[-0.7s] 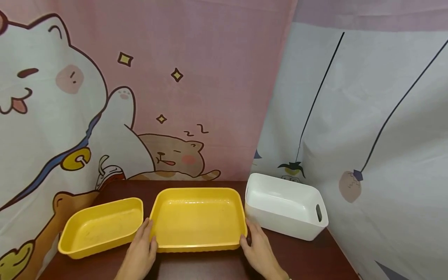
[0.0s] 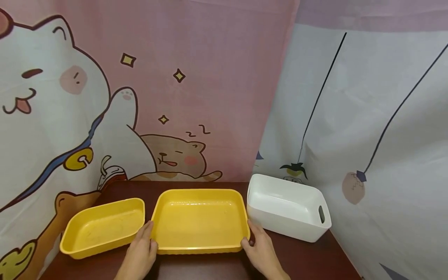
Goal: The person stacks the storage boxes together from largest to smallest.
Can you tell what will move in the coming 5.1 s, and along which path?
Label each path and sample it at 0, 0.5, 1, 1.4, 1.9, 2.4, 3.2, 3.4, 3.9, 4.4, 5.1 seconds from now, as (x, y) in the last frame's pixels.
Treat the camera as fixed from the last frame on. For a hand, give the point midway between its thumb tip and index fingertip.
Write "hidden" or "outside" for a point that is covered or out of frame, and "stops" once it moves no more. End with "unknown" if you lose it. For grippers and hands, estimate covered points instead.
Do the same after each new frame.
left hand: (157, 230) (159, 232) (160, 234) (161, 236) (162, 238) (163, 239) (163, 239) (163, 238) (168, 231) (190, 223) (223, 216)
right hand: (250, 230) (252, 232) (254, 235) (255, 236) (256, 238) (257, 239) (257, 240) (257, 239) (262, 236) (272, 230) (287, 220)

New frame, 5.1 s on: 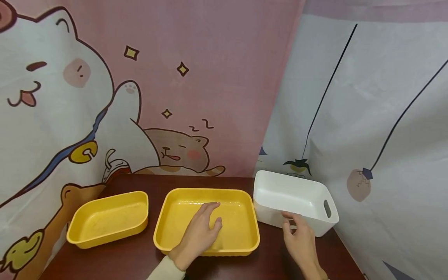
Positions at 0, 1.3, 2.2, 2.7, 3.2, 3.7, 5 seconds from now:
white storage box with handles: (295, 202) (295, 202) (295, 202) (295, 202) (295, 203) (295, 203) (297, 192)
left hand: (225, 211) (257, 202) (263, 198) (263, 199) (264, 198) (264, 200) (263, 188)
right hand: (290, 217) (325, 212) (339, 211) (341, 213) (342, 214) (342, 213) (351, 204)

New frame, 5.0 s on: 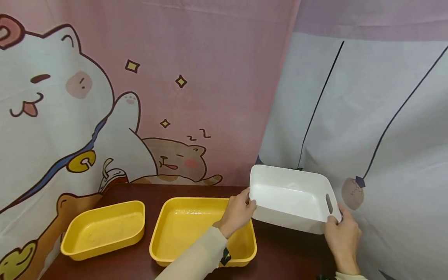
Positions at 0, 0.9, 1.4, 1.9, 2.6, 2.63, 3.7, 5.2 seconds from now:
white storage box with handles: (293, 199) (283, 196) (277, 195) (273, 195) (268, 196) (268, 196) (262, 198) (255, 200)
left hand: (259, 195) (248, 191) (243, 191) (238, 192) (233, 195) (233, 195) (226, 198) (221, 202)
right hand: (346, 211) (335, 208) (329, 207) (323, 207) (318, 207) (318, 207) (311, 206) (305, 207)

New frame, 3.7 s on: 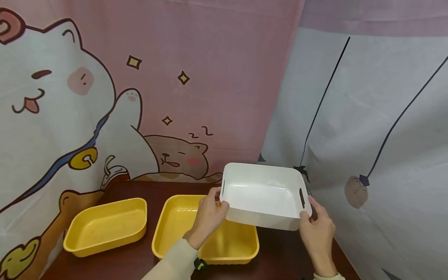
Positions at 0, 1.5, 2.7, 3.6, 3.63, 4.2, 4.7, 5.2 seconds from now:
white storage box with handles: (265, 196) (258, 198) (246, 196) (236, 199) (236, 199) (228, 200) (223, 203) (220, 207)
left hand: (229, 196) (223, 200) (208, 197) (197, 198) (197, 198) (189, 201) (184, 204) (181, 207)
right hand: (315, 205) (308, 205) (298, 205) (288, 207) (288, 207) (280, 207) (275, 209) (270, 212)

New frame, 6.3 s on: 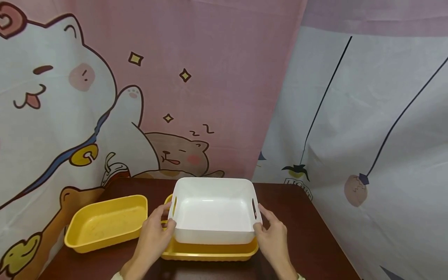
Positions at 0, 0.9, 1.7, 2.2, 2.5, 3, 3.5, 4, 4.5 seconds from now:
white storage box with handles: (214, 210) (212, 212) (211, 214) (210, 216) stops
right hand: (264, 214) (260, 216) (259, 218) (258, 219) stops

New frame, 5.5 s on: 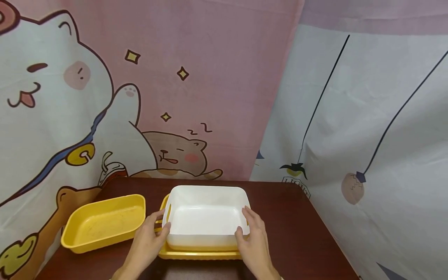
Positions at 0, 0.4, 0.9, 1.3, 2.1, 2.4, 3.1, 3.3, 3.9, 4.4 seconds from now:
left hand: (172, 218) (169, 217) (156, 215) (140, 216) (109, 223) (97, 225) (76, 233) (73, 233) (68, 236) (65, 238)
right hand: (246, 219) (225, 221) (187, 231) (165, 236) (139, 238) (137, 237) (134, 230) stops

